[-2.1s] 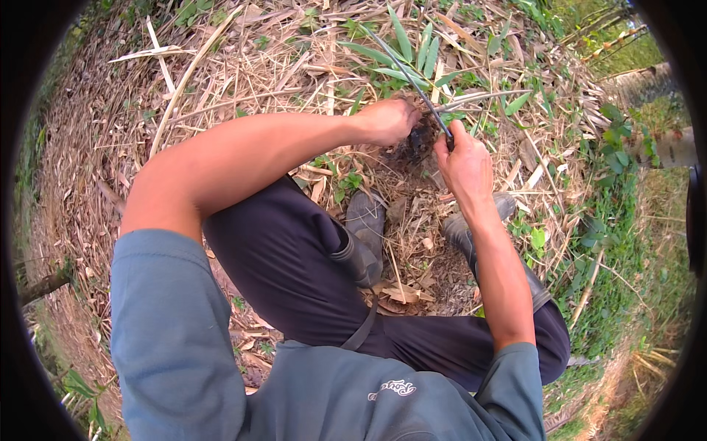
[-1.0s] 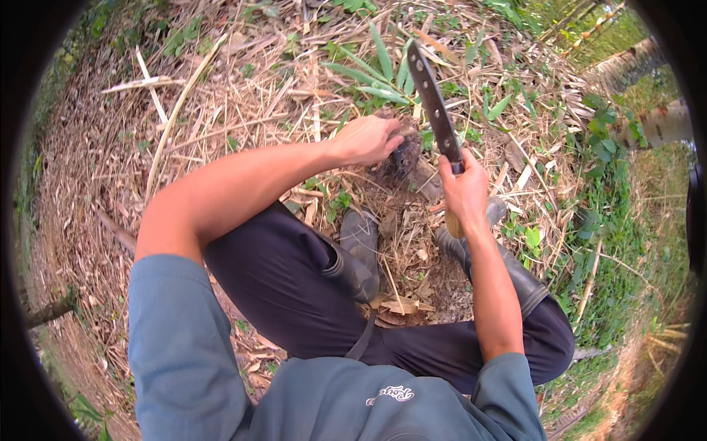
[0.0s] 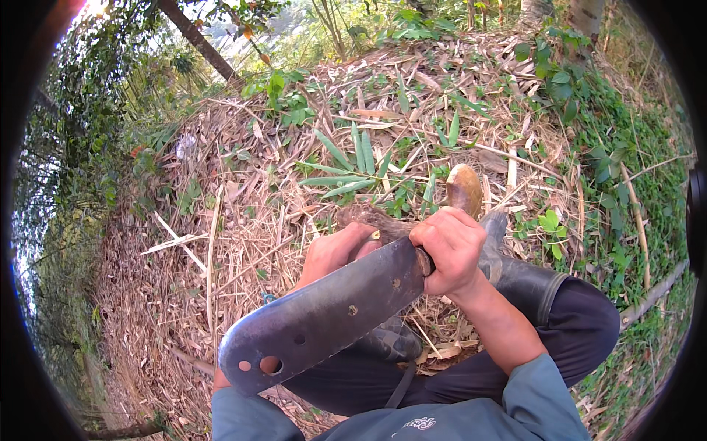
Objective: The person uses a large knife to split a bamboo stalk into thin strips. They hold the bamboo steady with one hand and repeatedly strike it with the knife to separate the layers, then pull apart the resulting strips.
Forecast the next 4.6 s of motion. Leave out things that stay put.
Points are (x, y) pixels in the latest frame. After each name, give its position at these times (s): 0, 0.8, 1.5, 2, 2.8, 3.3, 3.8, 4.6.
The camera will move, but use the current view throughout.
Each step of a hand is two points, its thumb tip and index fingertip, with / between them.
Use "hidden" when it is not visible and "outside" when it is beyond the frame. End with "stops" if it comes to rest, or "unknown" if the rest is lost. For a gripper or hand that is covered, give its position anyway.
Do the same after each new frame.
large knife with holes in blade: (370, 292) (362, 297) (366, 299) (505, 134) (360, 311) (358, 308) (359, 304) (538, 140)
thin bamboo stick: (374, 236) (382, 244) (386, 244) (368, 235) (377, 256) (377, 256) (377, 252) (346, 262)
left hand: (375, 248)/(370, 235) (386, 271)/(379, 247) (389, 275)/(383, 244) (368, 244)/(368, 235) (376, 264)/(377, 252) (379, 263)/(378, 256) (381, 268)/(379, 256) (349, 267)/(358, 267)
right hand: (406, 252)/(417, 240) (403, 261)/(410, 247) (408, 258)/(415, 245) (498, 175)/(499, 179) (403, 272)/(408, 256) (403, 273)/(409, 256) (405, 266)/(412, 255) (528, 170)/(530, 184)

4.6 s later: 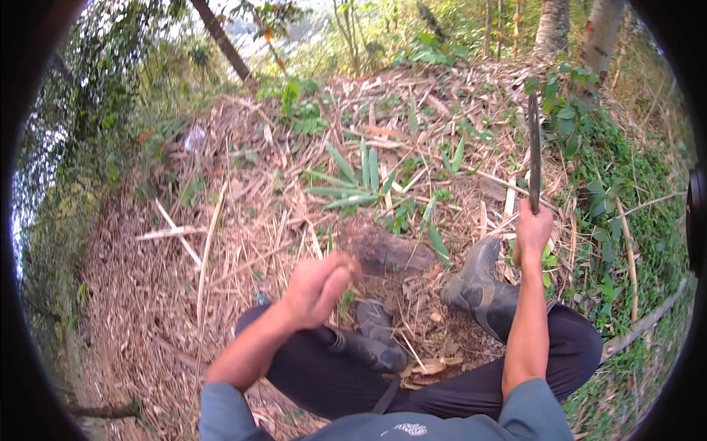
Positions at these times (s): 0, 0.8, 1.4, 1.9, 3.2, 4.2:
large knife with holes in blade: (535, 171) (345, 322) (350, 320) (474, 169) (346, 320) (351, 327)
thin bamboo stick: (347, 268) (291, 293) (291, 296) (299, 298) (356, 277) (288, 295)
left hand: (349, 272)/(357, 273) (364, 285)/(362, 270) (364, 284)/(363, 272) (357, 290)/(360, 282) stops
right hand: (523, 198)/(523, 212) (390, 286)/(394, 275) (394, 284)/(400, 275) (471, 196)/(477, 203) (393, 285)/(399, 277) (387, 295)/(395, 281)

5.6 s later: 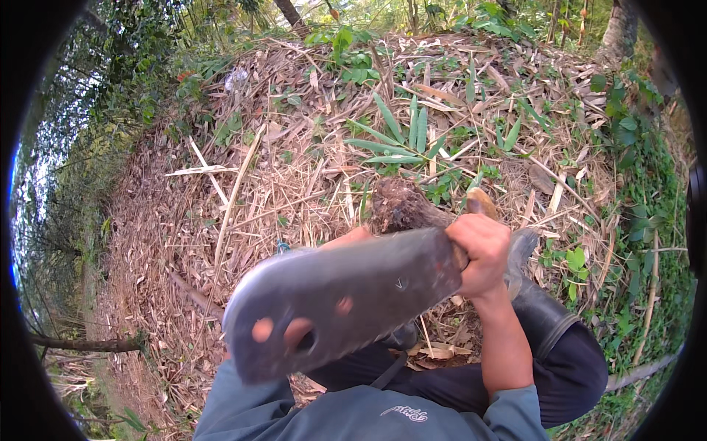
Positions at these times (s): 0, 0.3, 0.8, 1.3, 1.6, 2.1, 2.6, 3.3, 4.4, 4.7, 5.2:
large knife with holes in blade: (387, 276) (374, 311) (367, 314) (375, 316) (403, 213) (377, 312) (371, 313) (379, 245) (373, 312) (373, 313) (398, 237)
thin bamboo stick: hidden (314, 256) (312, 258) (314, 259) (340, 282) (315, 254) (311, 256) (343, 287) (312, 256) stops
left hand: (384, 276)/(388, 255) (392, 272)/(392, 259) (391, 272)/(389, 258) (393, 271)/(392, 260) (408, 315)/(403, 296) (397, 269)/(399, 254) (393, 274)/(391, 257) (417, 338)/(419, 330) (389, 271)/(386, 258) (388, 272)/(387, 259) (378, 269)/(382, 257)
right hand: (434, 250)/(452, 240) (421, 278)/(430, 268) (420, 280)/(431, 272) (428, 278)/(435, 270) (454, 217)/(472, 222) (421, 280)/(434, 268) (420, 280)/(431, 271) (439, 237)/(460, 238) (425, 279)/(434, 271) (425, 278)/(434, 270) (464, 224)/(474, 223)

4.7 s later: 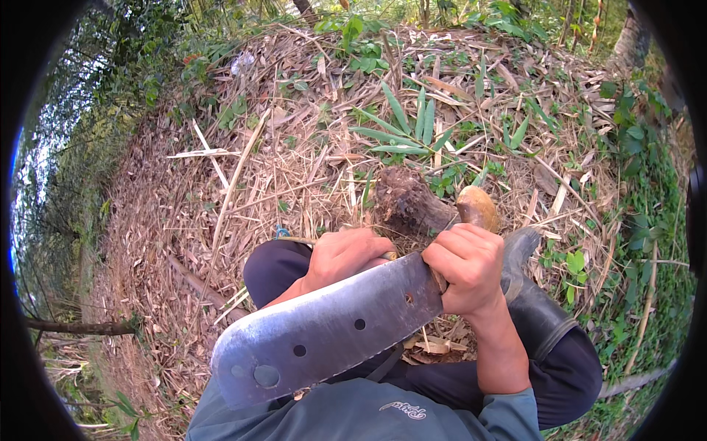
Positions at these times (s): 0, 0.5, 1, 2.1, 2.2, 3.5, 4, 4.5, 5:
large knife with holes in blade: (373, 303) (401, 226) (373, 287) (425, 203) (425, 213) (376, 293) (505, 136) (374, 309) (366, 307)
thin bamboo stick: (312, 243) (311, 242) (310, 241) (322, 245) (314, 241) (317, 243) (324, 257) (314, 245) (312, 247)
left hand: (391, 261)/(391, 247) (382, 257)/(386, 245) (390, 262)/(392, 239) (400, 270)/(406, 255) (394, 257)/(399, 241) (400, 260)/(403, 242) (407, 296)/(408, 283) (397, 268)/(396, 251) (395, 266)/(392, 251)
right hand: (428, 269)/(438, 261) (469, 216)/(479, 216) (427, 257)/(441, 250) (453, 219)/(482, 220) (457, 219)/(484, 220) (434, 264)/(443, 258) (511, 188)/(521, 201) (420, 272)/(431, 263) (421, 274)/(428, 268)

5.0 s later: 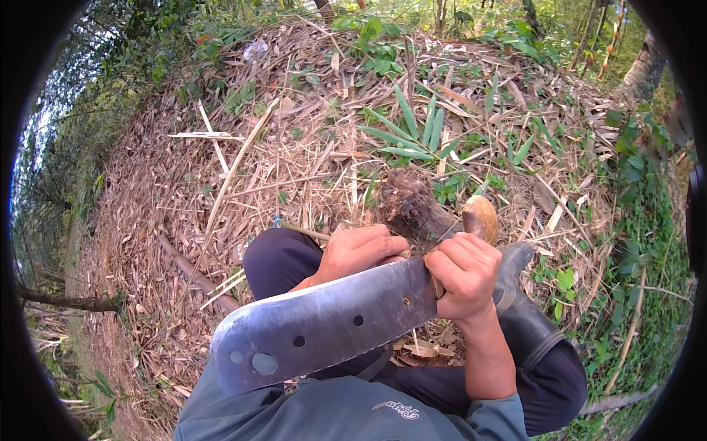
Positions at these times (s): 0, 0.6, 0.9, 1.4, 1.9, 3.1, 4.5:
large knife with holes in blade: (372, 302) (375, 301) (406, 265) (379, 293) (380, 296) (381, 300) (524, 176)
thin bamboo stick: (324, 237) (324, 238) (306, 232) (320, 237) (322, 242) (332, 237) (335, 247)
left hand: (403, 264)/(402, 248) (401, 264)/(404, 249) (378, 259)/(386, 238) (402, 272)/(403, 251) (403, 262)/(407, 249) (405, 261)/(406, 245) (404, 284)/(403, 274)
right hand: (428, 274)/(436, 268) (430, 273)/(440, 266) (457, 242)/(473, 240) (433, 267)/(445, 261) (438, 268)/(446, 263) (434, 276)/(446, 265) (528, 201)/(532, 213)

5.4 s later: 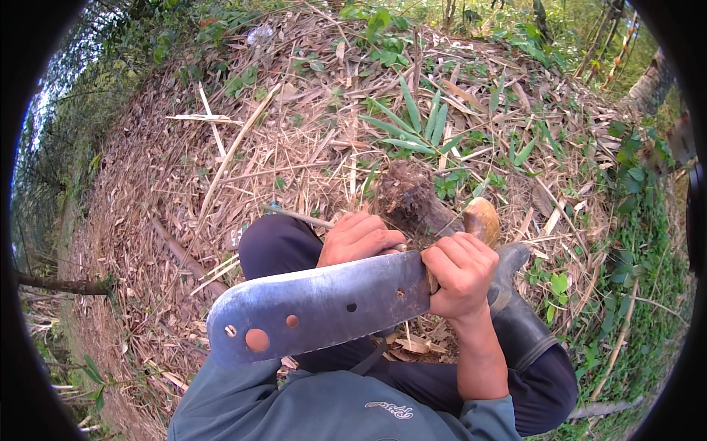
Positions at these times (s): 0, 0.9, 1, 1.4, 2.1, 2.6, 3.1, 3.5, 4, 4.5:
large knife with holes in blade: (367, 291) (385, 253) (490, 161) (374, 282) (366, 290) (444, 184) (366, 295) (365, 298) (373, 307) (438, 183)
thin bamboo stick: (327, 224) (334, 237) (335, 238) (327, 224) (327, 225) (338, 237) (334, 229) (330, 230) (328, 231) (335, 246)
left hand: (401, 254)/(400, 242) (399, 280)/(401, 272) (409, 290)/(402, 276) (398, 257)/(397, 240) (401, 252)/(393, 243) (411, 287)/(408, 272) (398, 258)/(397, 250) (396, 260)/(393, 253) (399, 269)/(395, 254) (407, 315)/(400, 297)
right hand: (424, 270)/(433, 266) (456, 229)/(465, 233) (502, 208)/(506, 219) (418, 257)/(440, 251) (420, 269)/(430, 263) (470, 227)/(484, 228) (424, 274)/(434, 266) (425, 275)/(433, 268) (432, 275)/(442, 270) (472, 220)/(480, 222)

